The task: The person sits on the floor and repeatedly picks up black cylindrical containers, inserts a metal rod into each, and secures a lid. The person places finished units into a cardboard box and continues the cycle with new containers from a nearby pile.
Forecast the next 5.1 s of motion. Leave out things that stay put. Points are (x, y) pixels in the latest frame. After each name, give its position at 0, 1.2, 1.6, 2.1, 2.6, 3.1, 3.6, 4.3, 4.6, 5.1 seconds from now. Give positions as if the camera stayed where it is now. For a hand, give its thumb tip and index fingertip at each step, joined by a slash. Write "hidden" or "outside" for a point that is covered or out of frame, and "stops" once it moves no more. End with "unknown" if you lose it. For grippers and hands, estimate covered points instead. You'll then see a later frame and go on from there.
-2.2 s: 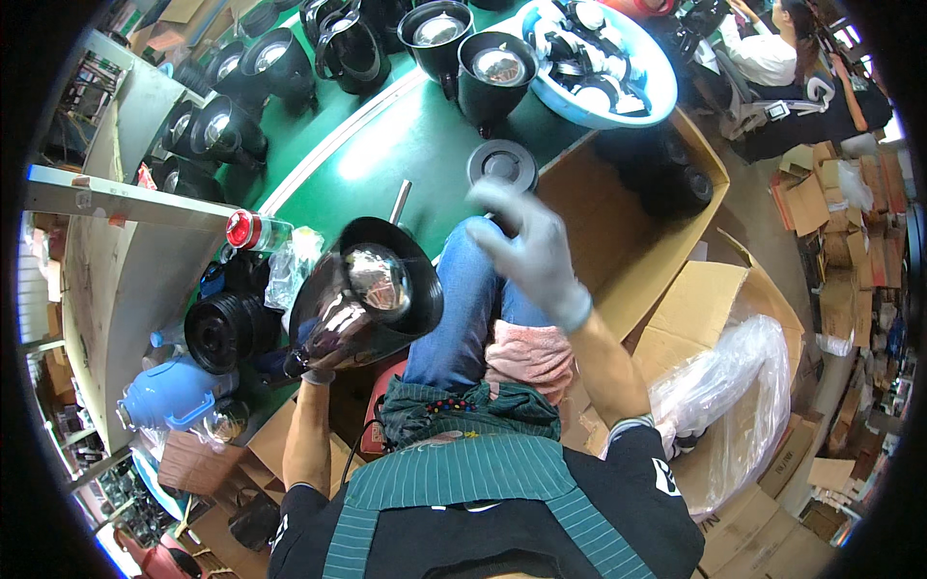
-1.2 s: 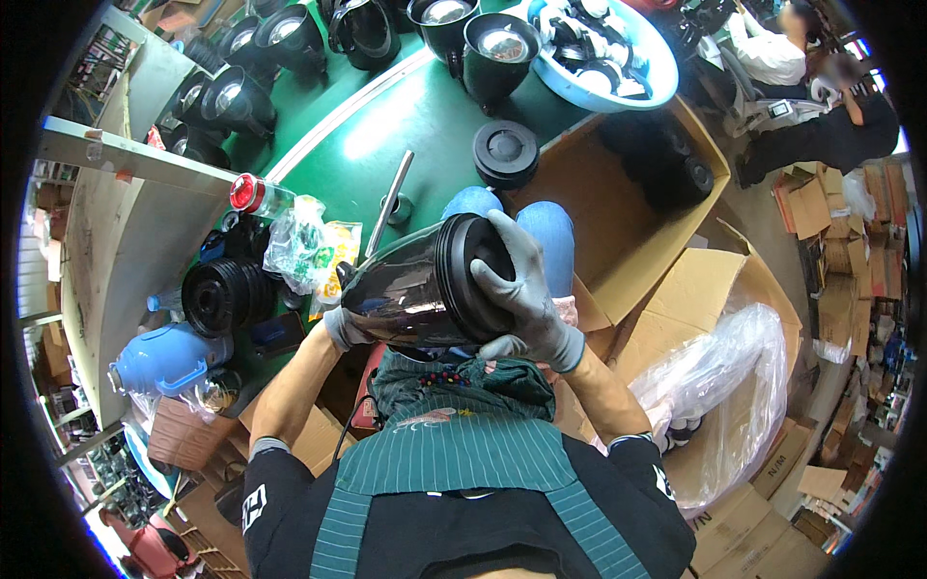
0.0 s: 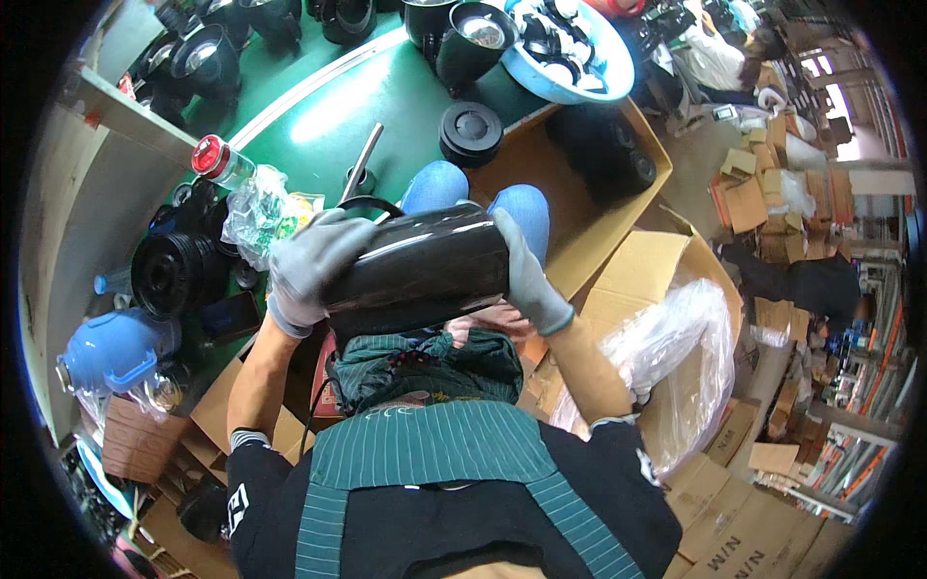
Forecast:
black thermos jug: (413, 269) (480, 271) (430, 355) stops
round black lid: (501, 253) (550, 220) (471, 258) (461, 290) (457, 310) (451, 311) (437, 306) (437, 306) (443, 315) (433, 323)
metal T-handle wrench: (359, 169) (359, 169) (358, 164) (472, 245) (474, 281) (482, 285) (453, 308) (444, 276) (438, 287) (450, 299)
left hand: (360, 266)/(366, 223) (433, 308)/(446, 260) (364, 181)/(345, 154) (443, 278)/(468, 223) (427, 229)/(416, 193) (558, 241)/(548, 263) (420, 181)/(416, 177) (444, 304)/(396, 310) (447, 312)/(397, 305) (418, 311)/(410, 259)
right hand: (502, 209)/(460, 210) (541, 221)/(528, 198) (536, 229)/(500, 194) (518, 204)/(485, 191) (538, 250)/(527, 270) (435, 395)/(452, 382) (527, 183)/(455, 165) (520, 207)/(481, 187) (467, 197)/(474, 231) (500, 336)/(512, 352)

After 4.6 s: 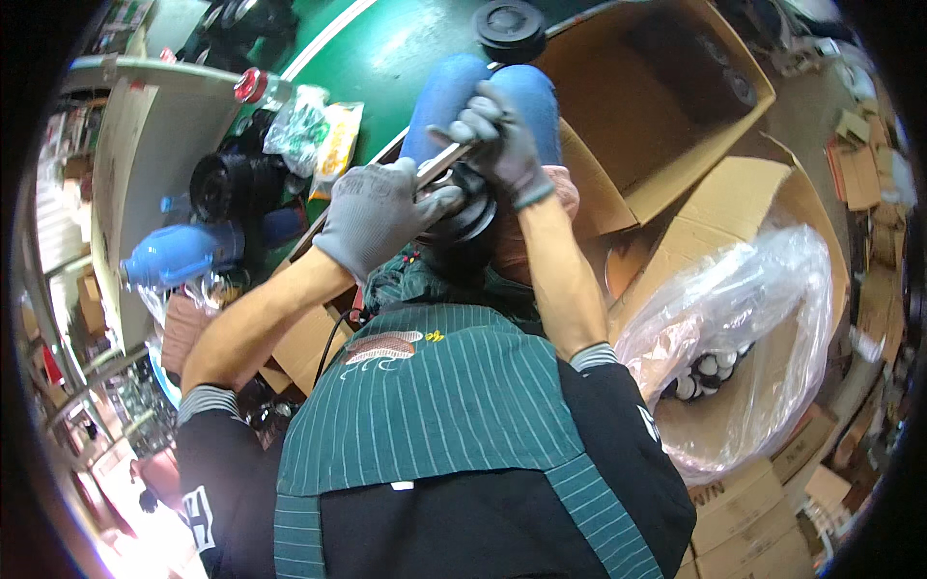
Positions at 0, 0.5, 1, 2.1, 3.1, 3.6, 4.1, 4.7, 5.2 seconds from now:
black thermos jug: (461, 253) (461, 253) (467, 251) outside outside stops
black thermos jug: outside outside outside outside outside outside (388, 109) (390, 151) (391, 130)
round black lid: (463, 210) (445, 216) (479, 200) outside hidden hidden hidden hidden hidden
round black lid: (510, 26) (510, 26) (510, 26) (510, 26) (510, 26) (510, 26) (510, 26) (510, 26) (432, 67)
metal T-handle wrench: (439, 169) (441, 179) (439, 71) (400, 49) stops
left hand: (455, 200)/(401, 191) (434, 203)/(426, 148) (425, 102)/(400, 111) outside outside (298, 37)/(306, 14) (367, 164)/(367, 127) (376, 161)/(386, 131) (379, 151)/(398, 131)
right hand: (490, 82)/(499, 118) (484, 219)/(511, 247) (472, 253)/(498, 160) (484, 34)/(448, 38) (526, 81)/(481, 73) (345, 35)/outside (415, 156)/(420, 109) (460, 59)/(479, 9) (424, 131)/(432, 22)

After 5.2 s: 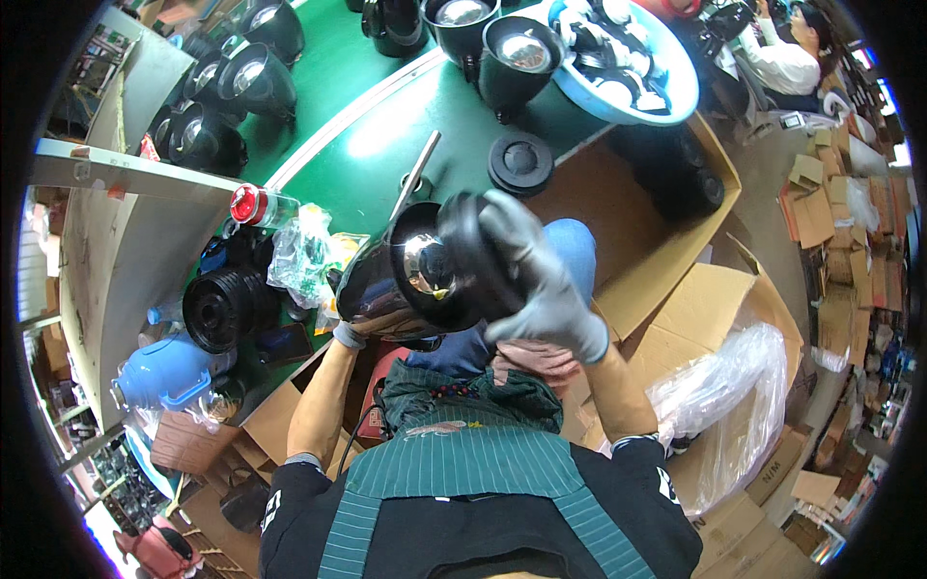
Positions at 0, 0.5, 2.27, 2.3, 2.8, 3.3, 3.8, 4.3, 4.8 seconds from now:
black thermos jug: (406, 275) (432, 295) (474, 315) (472, 319) (475, 301) (492, 361) (488, 385) stops
round black lid: (481, 258) (522, 315) (551, 328) (551, 332) (590, 330) (508, 336) (517, 332) (519, 345) (518, 347)
metal T-handle wrench: (416, 178) (416, 178) (416, 178) (416, 178) (416, 178) (416, 178) (512, 264) (506, 286) (505, 298)
left hand: (394, 296)/(409, 272) (379, 304)/(398, 286) (403, 313)/(405, 271) (408, 317)/(411, 273) (356, 292)/(413, 263) (425, 281)/(421, 244) (466, 278)/(477, 247) (540, 388)/(535, 312) (557, 393)/(539, 318)
right hand: (474, 326)/(482, 204) (498, 384)/(515, 274) (547, 299)/(521, 266) (547, 289)/(515, 274) (614, 323)/(588, 248) (525, 366)/(504, 297) (632, 285)/(587, 231) (493, 223)/(456, 222) (481, 240)/(449, 238)

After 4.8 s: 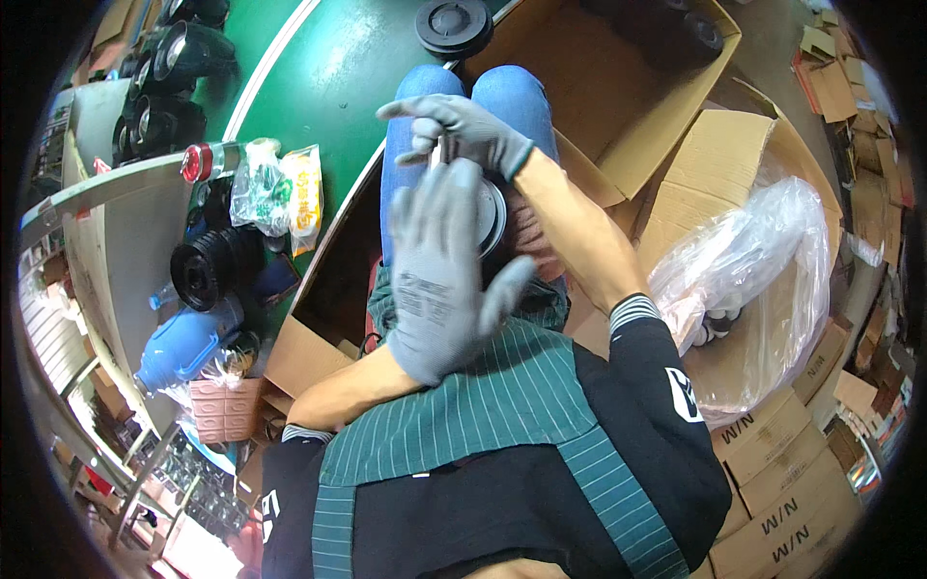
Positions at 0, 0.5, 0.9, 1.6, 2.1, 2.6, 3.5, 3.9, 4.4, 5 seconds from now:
black thermos jug: (494, 261) (494, 261) (494, 261) (494, 261) (480, 233) (271, 47) outside stops
black thermos jug: (188, 8) (188, 8) (188, 8) (188, 8) (188, 8) (188, 8) outside hidden (307, 146) (339, 150)
round black lid: (490, 217) (437, 236) (447, 236) (436, 214) (467, 191) (317, 3) hidden hidden hidden hidden
metal T-handle wrench: (439, 156) (446, 205) (492, 211) (428, 93) (351, 91) stops
left hand: (521, 259)/(466, 164) (420, 100)/(462, 152) (538, 133)/(539, 144) (347, 51)/(384, 78) (355, 123)/(316, 104) (262, 96)/(210, 81) (190, 2)/outside unknown
right hand: (412, 107)/(382, 117) (509, 301)/(517, 299) (452, 350)/(484, 334) (473, 246)/(500, 151) (476, 264)/(508, 157) (402, 17)/(361, 48) (464, 133)/(417, 167) (366, 75)/(350, 61) (394, 154)/(364, 104) (424, 40)/(443, 9)

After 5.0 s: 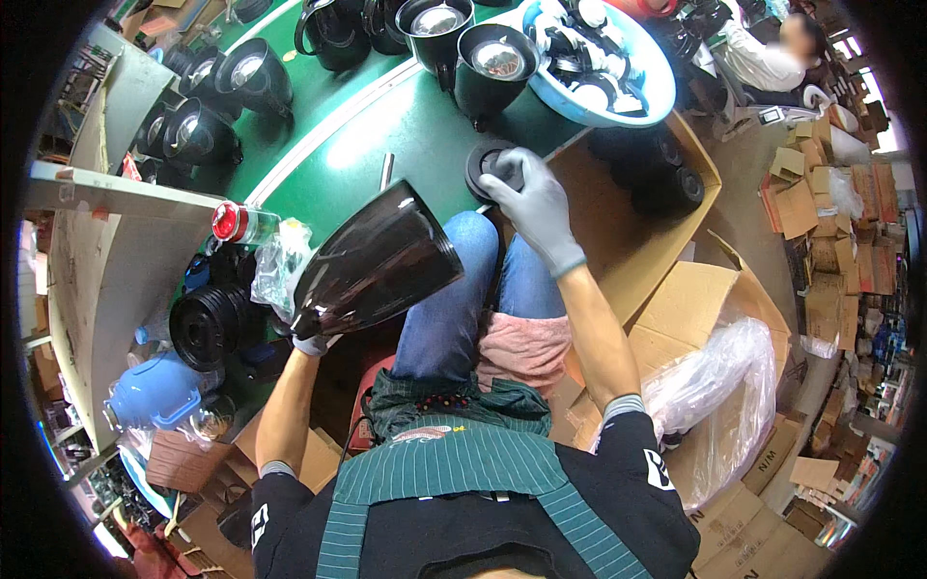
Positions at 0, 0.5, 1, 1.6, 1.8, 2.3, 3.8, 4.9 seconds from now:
black thermos jug: (377, 263) (375, 275) (410, 306) (429, 317) (418, 323) (438, 334) (457, 295) (471, 368)
round black lid: (494, 169) (459, 222) (485, 301) (515, 297) (517, 329) (536, 347) (564, 304) (487, 327)
metal T-handle wrench: (387, 171) (387, 171) (387, 171) (387, 171) (387, 171) (387, 171) (387, 171) (379, 208)
left hand: (340, 278)/(345, 250) (377, 304)/(381, 275) (393, 332)/(410, 295) (371, 313)/(371, 276) (361, 308)/(367, 282) (384, 319)/(392, 290) (375, 285)/(393, 266) (389, 218)/(362, 193)
right hand: (483, 189)/(504, 161) (458, 265)/(464, 165) (472, 376)/(479, 265) (533, 316)/(506, 264) (519, 396)/(534, 273) (557, 359)/(543, 274) (590, 298)/(560, 250) (495, 364)/(499, 282)

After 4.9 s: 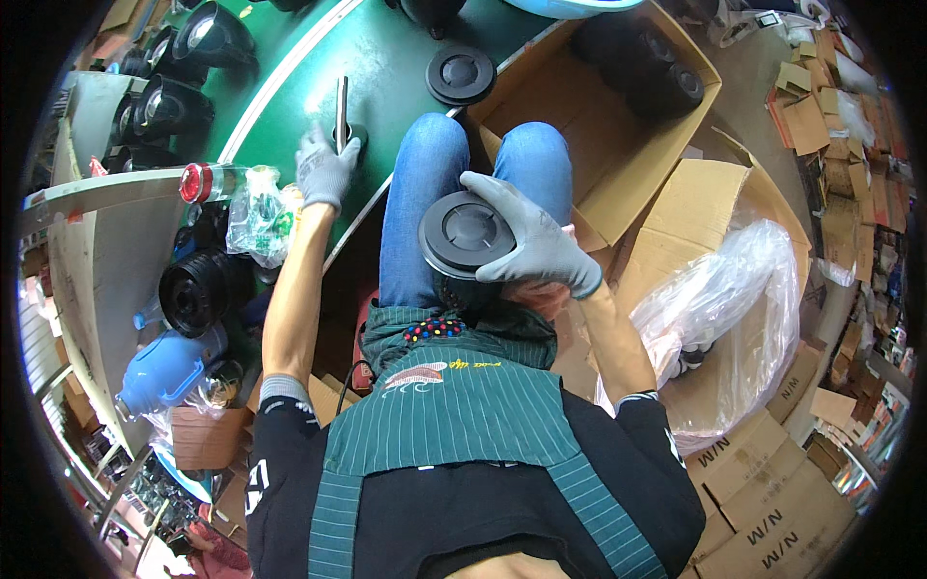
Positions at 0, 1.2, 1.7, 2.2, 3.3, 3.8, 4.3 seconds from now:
black thermos jug: (466, 287) (467, 327) (467, 327) (467, 327) (471, 167) (314, 53) outside
round black lid: (468, 233) (463, 280) (455, 276) (451, 262) (557, 114) (374, 30) hidden
metal T-handle wrench: (343, 130) (460, 255) (454, 244) (457, 239) (327, 139) stops
left hand: (358, 140)/(329, 122) (424, 242)/(436, 196) (481, 156)/(483, 196) (592, 208)/(558, 233) (372, 223)/(327, 185) (297, 98)/(256, 63) outside
right hand: (478, 272)/(469, 179) (516, 194)/(509, 209) (510, 360)/(519, 355) (411, 364)/(390, 338) (568, 164)/(531, 133) (404, 40)/(369, 69) (504, 122)/(449, 117)

